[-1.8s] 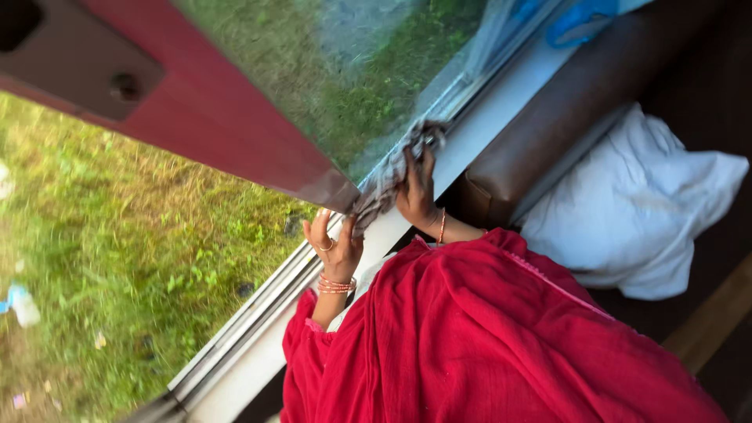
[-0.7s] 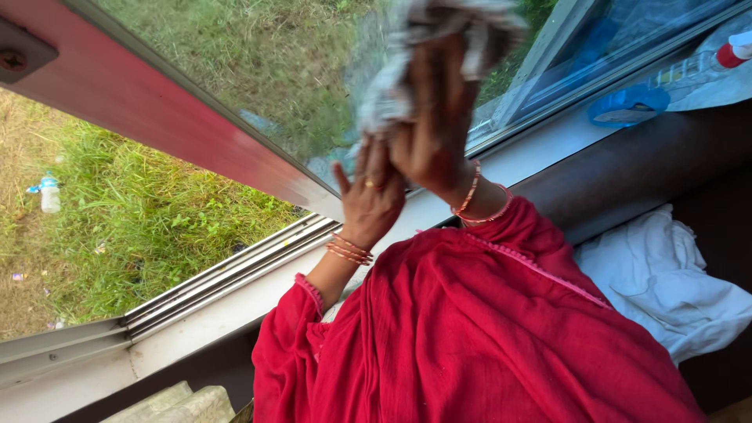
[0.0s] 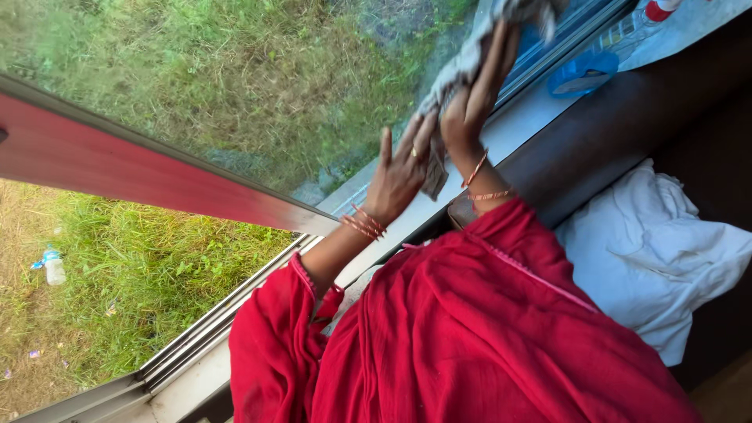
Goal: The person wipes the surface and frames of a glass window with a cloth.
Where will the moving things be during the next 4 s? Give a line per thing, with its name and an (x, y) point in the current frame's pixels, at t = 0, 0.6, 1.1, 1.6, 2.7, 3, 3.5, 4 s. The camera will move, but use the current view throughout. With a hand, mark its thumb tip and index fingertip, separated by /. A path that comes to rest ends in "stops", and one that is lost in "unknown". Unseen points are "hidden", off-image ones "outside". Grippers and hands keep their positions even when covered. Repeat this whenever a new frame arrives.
grey checked cleaning cloth: (476, 59) (315, 156) (366, 67) (451, 119) (516, 150) (496, 169) (444, 205) (416, 214)
left hand: (420, 165)/(428, 129) (384, 209)/(380, 189) (427, 177)/(412, 151) (409, 187)/(388, 167) (491, 195)/(498, 170) (464, 213)/(466, 198) (437, 245)/(432, 231) (409, 246)/(388, 223)
right hand: (470, 79)/(500, 29) (310, 198)/(292, 198) (382, 56)/outside (467, 121)/(486, 92) (520, 150)/(540, 131) (507, 162)/(522, 145) (450, 209)/(458, 193) (433, 214)/(435, 189)

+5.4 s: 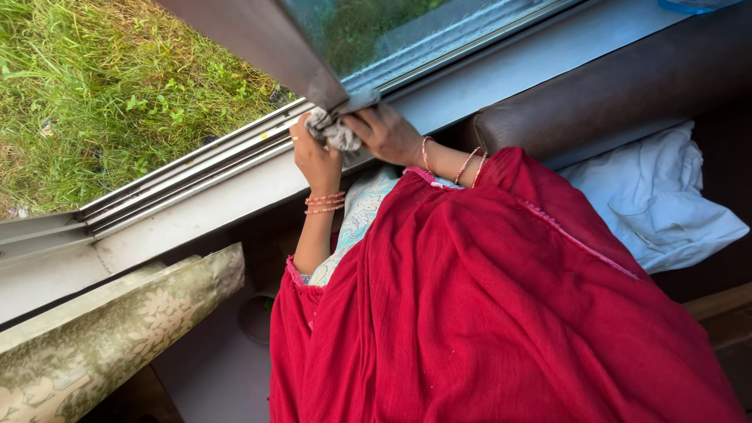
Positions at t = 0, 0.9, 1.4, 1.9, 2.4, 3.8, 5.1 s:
grey checked cleaning cloth: (338, 125) (501, 76) (486, 69) (384, 114) (524, 50) (451, 43) (539, 23)
left hand: (329, 137)/(309, 116) (464, 121)/(482, 91) (457, 126)/(461, 88) (382, 146)/(369, 119) (483, 110)/(502, 68) (412, 115)/(420, 76) (490, 93)/(501, 62)
right hand: (358, 139)/(345, 119) (509, 88)/(520, 62) (490, 81)/(496, 61) (401, 128)/(403, 114) (533, 66)/(540, 42) (457, 47)/(487, 23) (536, 35)/(573, 3)

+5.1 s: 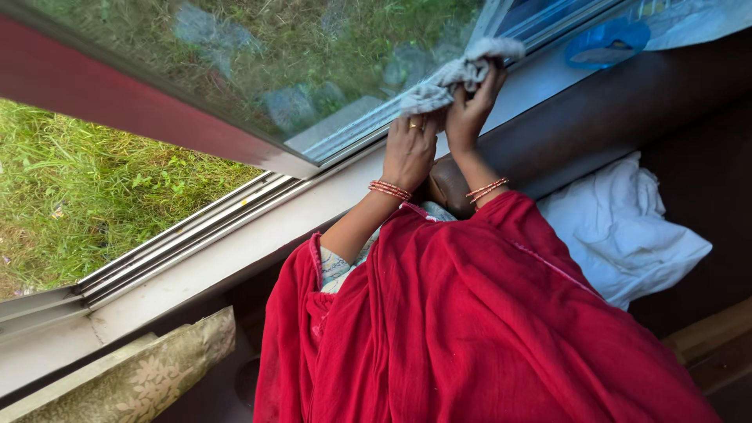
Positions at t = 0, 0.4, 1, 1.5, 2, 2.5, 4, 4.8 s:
grey checked cleaning cloth: (458, 75) (455, 59) (373, 85) (483, 50) (397, 26) (303, 54) (295, 64) (420, 41)
left hand: (430, 136)/(432, 109) (438, 135)/(422, 102) (395, 146)/(359, 124) (451, 98)/(460, 63) (394, 129)/(372, 97) (351, 132)/(308, 115) (357, 135)/(316, 112) (405, 104)/(402, 69)
right hand: (460, 84)/(482, 57) (449, 70)/(473, 41) (378, 117)/(370, 94) (481, 60)/(504, 29) (378, 76)/(376, 48) (307, 108)/(285, 88) (295, 124)/(265, 112) (416, 63)/(428, 29)

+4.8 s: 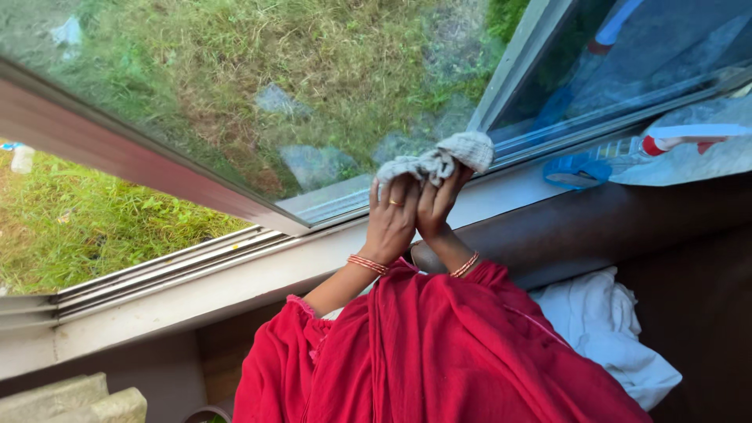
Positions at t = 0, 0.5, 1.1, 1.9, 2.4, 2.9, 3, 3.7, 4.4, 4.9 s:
grey checked cleaning cloth: (437, 161) (348, 156) (318, 170) (331, 220) (332, 227) (325, 230) (323, 230) (325, 235) (332, 213) (360, 238)
left hand: (412, 205)/(417, 178) (345, 199)/(340, 184) (311, 201)/(304, 185) (314, 241)/(322, 233) (315, 249)/(319, 236) (307, 253)/(312, 240) (306, 253)/(311, 241) (304, 257)/(312, 245) (314, 241)/(314, 229) (345, 257)/(349, 245)
right hand: (430, 176)/(445, 154) (346, 182)/(339, 165) (320, 192)/(324, 167) (330, 238)/(325, 219) (334, 251)/(329, 228) (326, 255)/(319, 232) (324, 256)/(318, 233) (325, 259)/(320, 240) (342, 235)/(338, 221) (367, 254)/(358, 239)

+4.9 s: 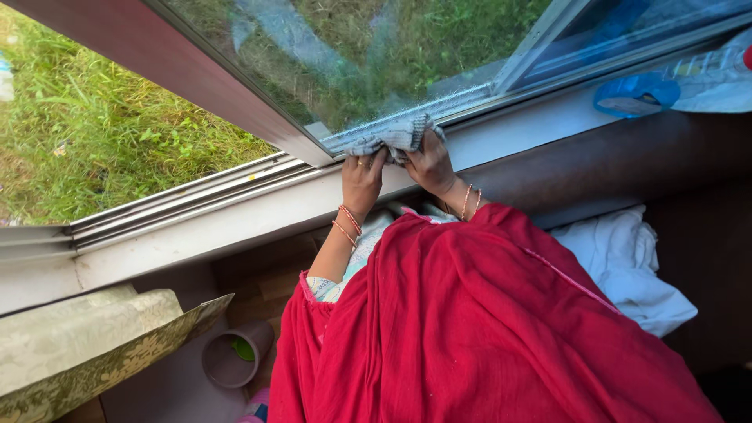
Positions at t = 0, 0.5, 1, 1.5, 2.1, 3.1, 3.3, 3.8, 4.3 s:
grey checked cleaning cloth: (396, 136) (390, 68) (408, 114) (440, 79) (466, 96) (545, 38) (538, 66) (559, 30) (575, 2)
left hand: (378, 160)/(383, 145) (361, 105)/(370, 81) (388, 142)/(401, 115) (414, 123)/(430, 94) (443, 139)/(463, 110) (522, 91)/(569, 53) (493, 127)/(523, 96) (511, 95)/(542, 58) (535, 68)/(580, 27)
right hand: (404, 156)/(395, 136) (413, 92)/(428, 55) (418, 130)/(422, 109) (427, 120)/(457, 83) (458, 118)/(477, 92) (546, 58)/(611, 23) (520, 87)/(555, 63) (538, 55)/(588, 29) (575, 16)/outside

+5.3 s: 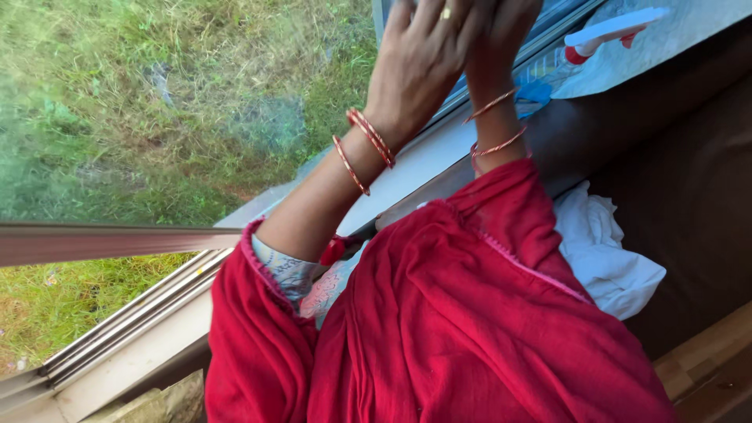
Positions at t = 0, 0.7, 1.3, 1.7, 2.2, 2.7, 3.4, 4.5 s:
grey checked cleaning cloth: hidden (444, 98) (439, 44) (412, 112) (397, 10) (379, 100) (294, 35) (114, 128)
left hand: (456, 43)/outside (419, 136)/(432, 111) (394, 119)/(409, 84) (385, 158)/(394, 132) (345, 96)/(351, 57) (353, 152)/(355, 129) (272, 113)/(257, 85) (136, 170)/(96, 152)
right hand: outside (432, 105)/(460, 82) (420, 71)/(460, 23) (410, 131)/(427, 94) (408, 51)/outside (379, 130)/(381, 93) (312, 78)/(285, 26) (155, 157)/(106, 129)

